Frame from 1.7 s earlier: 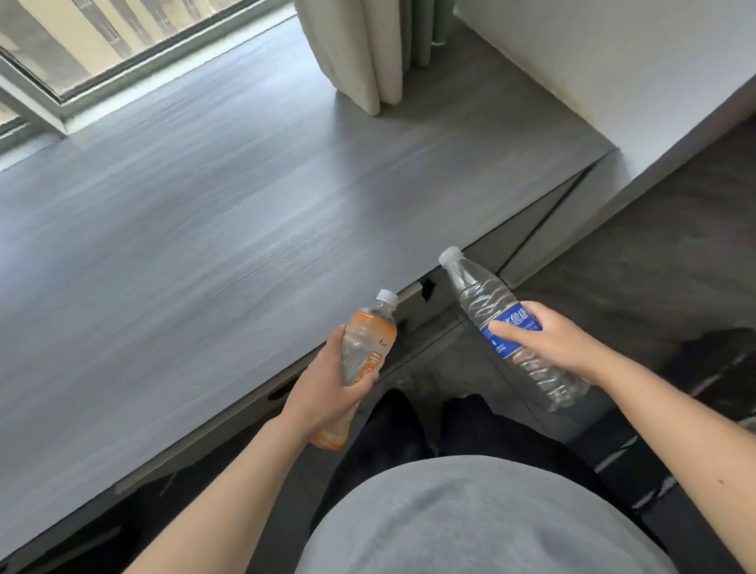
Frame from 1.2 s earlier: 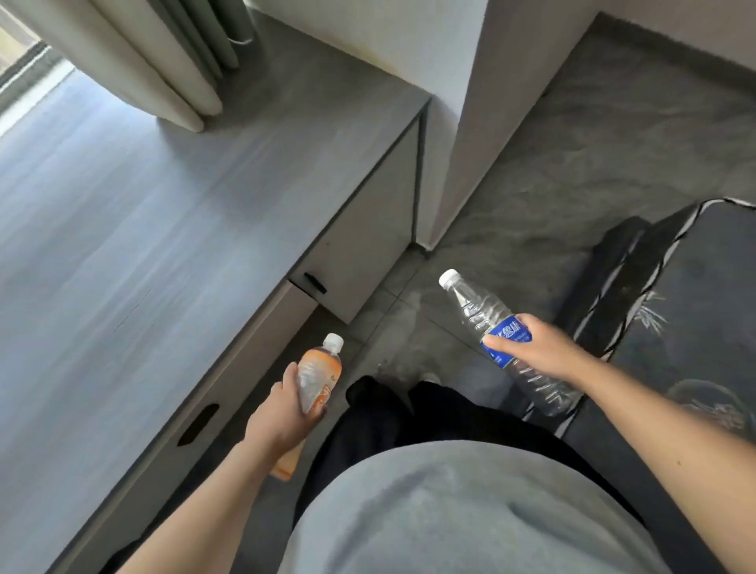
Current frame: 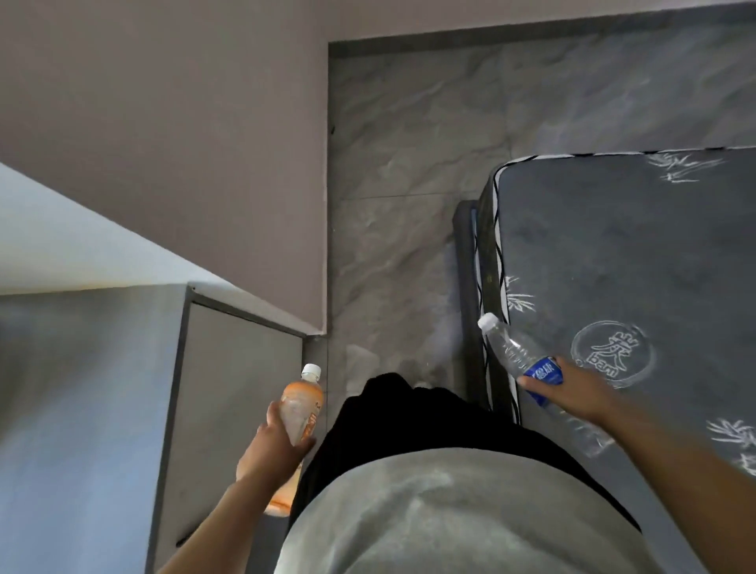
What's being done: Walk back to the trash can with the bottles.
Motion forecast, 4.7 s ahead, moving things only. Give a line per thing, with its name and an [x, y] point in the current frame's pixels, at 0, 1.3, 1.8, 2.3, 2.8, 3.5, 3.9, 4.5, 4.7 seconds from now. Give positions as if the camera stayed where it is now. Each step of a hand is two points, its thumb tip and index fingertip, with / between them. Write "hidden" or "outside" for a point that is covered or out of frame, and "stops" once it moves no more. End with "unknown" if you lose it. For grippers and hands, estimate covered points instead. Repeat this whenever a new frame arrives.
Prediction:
orange-labeled plastic bottle: [293, 438] [307, 170] [329, 47] outside outside outside outside outside outside
clear bottle with blue label: [543, 380] [535, 128] [529, 116] [574, 15] [603, 4] outside outside outside outside
left hand: [312, 436]/[276, 404] [328, 166]/[298, 157] [345, 42]/[323, 35] outside outside outside outside outside outside
right hand: [517, 379]/[540, 381] [516, 120]/[532, 133] [512, 107]/[527, 127] outside/[566, 44] outside/[602, 21] outside outside outside outside

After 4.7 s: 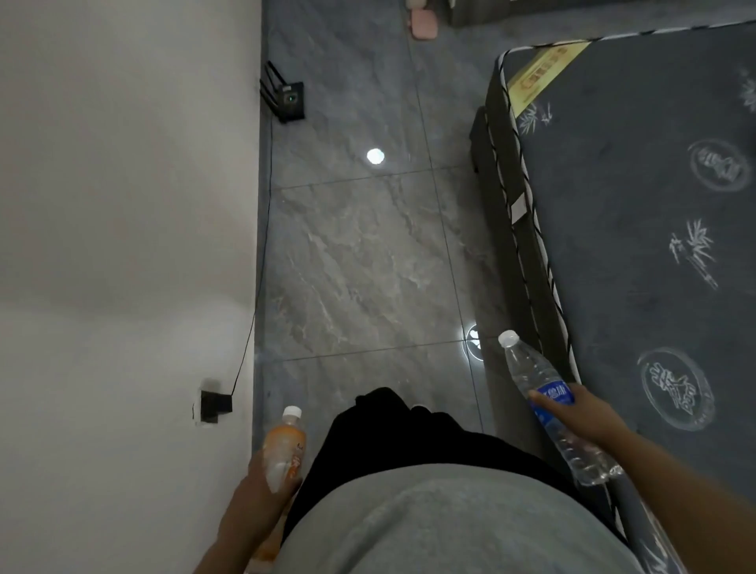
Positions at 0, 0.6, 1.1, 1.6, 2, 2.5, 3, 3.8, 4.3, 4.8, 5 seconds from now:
orange-labeled plastic bottle: [278, 480] [268, 195] [291, 91] outside outside outside outside outside outside outside outside
clear bottle with blue label: [553, 402] [522, 309] [500, 158] [479, 106] [474, 56] outside outside outside outside outside outside
left hand: [302, 474]/[266, 449] [298, 272]/[275, 262] [307, 190]/[281, 190] [297, 103]/[276, 104] [306, 39]/[285, 42] [299, 18]/[278, 27] outside outside outside outside outside
right hand: [530, 395]/[555, 395] [500, 299]/[527, 315] [481, 147]/[503, 164] [460, 100]/[481, 116] [457, 47]/[478, 68] outside outside outside outside outside outside

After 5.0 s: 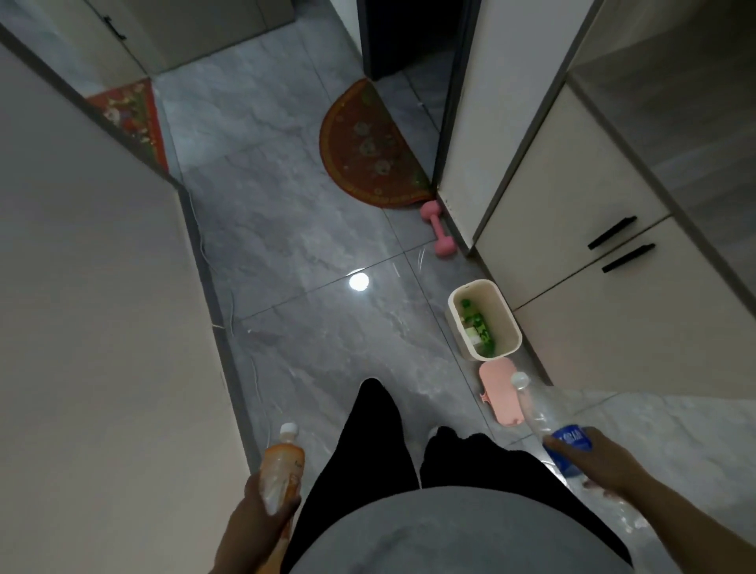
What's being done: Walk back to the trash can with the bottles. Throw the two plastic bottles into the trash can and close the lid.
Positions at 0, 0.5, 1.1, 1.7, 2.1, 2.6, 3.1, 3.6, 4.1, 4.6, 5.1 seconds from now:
orange-labeled plastic bottle: [276, 499] [298, 329] [415, 256] [473, 298] [484, 326] [491, 324] stops
clear bottle with blue label: [569, 450] [532, 430] [498, 347] [476, 358] [481, 362] [487, 346] [479, 326] stops
left hand: [302, 493]/[273, 474] [314, 331]/[299, 302] [415, 264]/[430, 234] [465, 300]/[482, 291] [478, 324]/[491, 322] [481, 313]/[486, 315] [465, 301]/[468, 304] [466, 303]/[472, 302] [468, 302]/[474, 302] [471, 286]/[475, 281] [471, 289]/[472, 288]
right hand: [547, 439]/[569, 440] [512, 404]/[533, 422] [486, 309]/[507, 336] [476, 330]/[492, 351] [484, 340]/[494, 354] [483, 328]/[503, 335] [476, 318]/[496, 314] [474, 319]/[496, 317] [481, 326]/[496, 324] [499, 370]/[504, 370] [484, 391]/[490, 392]

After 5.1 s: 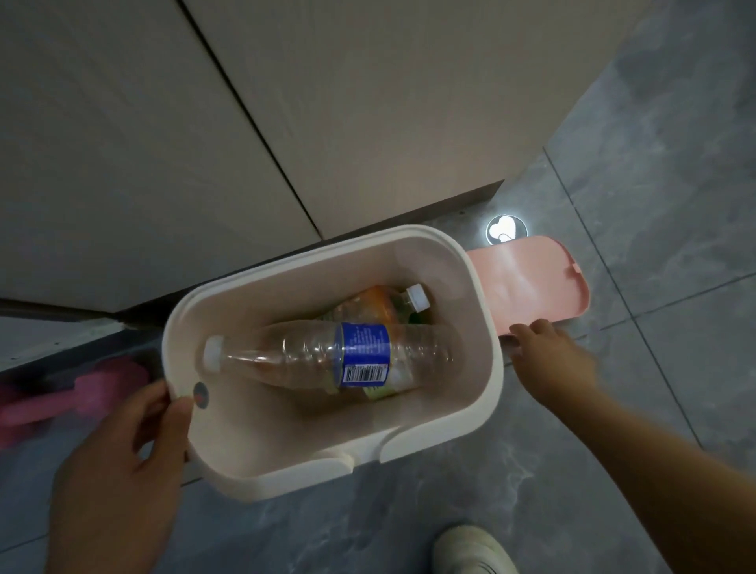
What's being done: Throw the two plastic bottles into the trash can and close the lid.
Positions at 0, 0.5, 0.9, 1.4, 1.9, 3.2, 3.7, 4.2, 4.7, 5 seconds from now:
pink trash can lid: [523, 285] [526, 284] [555, 300] [694, 253] [722, 206] [325, 358] [321, 364] [323, 350] stops
left hand: [203, 389]/[207, 378] [185, 406]/[189, 378] [184, 397]/[204, 386] [182, 394]/[200, 406] [184, 397]/[200, 400] [167, 390]/[180, 368] [174, 400]/[187, 380] [187, 400]/[173, 353] [196, 406]/[171, 356] [201, 408]/[166, 354]
right hand: [518, 345]/[513, 326] [519, 337]/[520, 334] [564, 340]/[577, 335] [665, 342]/[674, 354] [678, 406]/[688, 440] [449, 357]/[491, 326] [458, 358]/[486, 330] [461, 351]/[483, 317] [461, 356]/[485, 312] [457, 366]/[480, 316]

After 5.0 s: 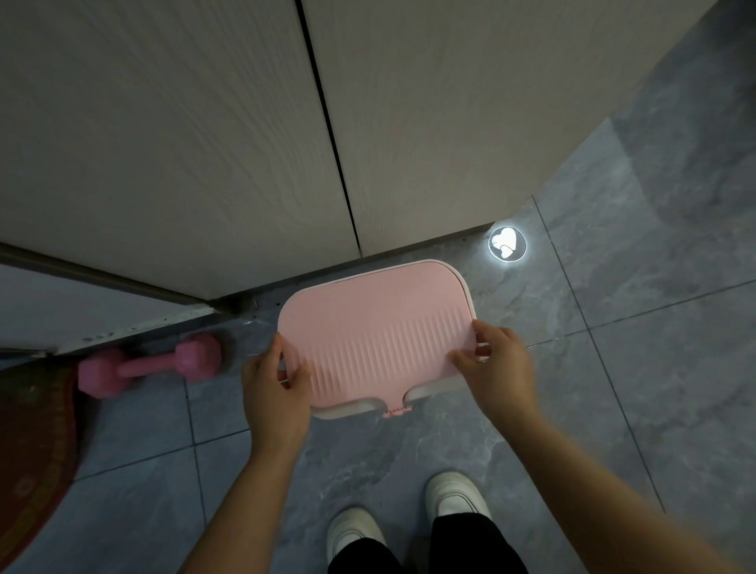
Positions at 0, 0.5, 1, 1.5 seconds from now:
left hand: [302, 363]/[278, 330] [304, 366]/[277, 329] [308, 367]/[279, 330] [295, 372]/[280, 350]

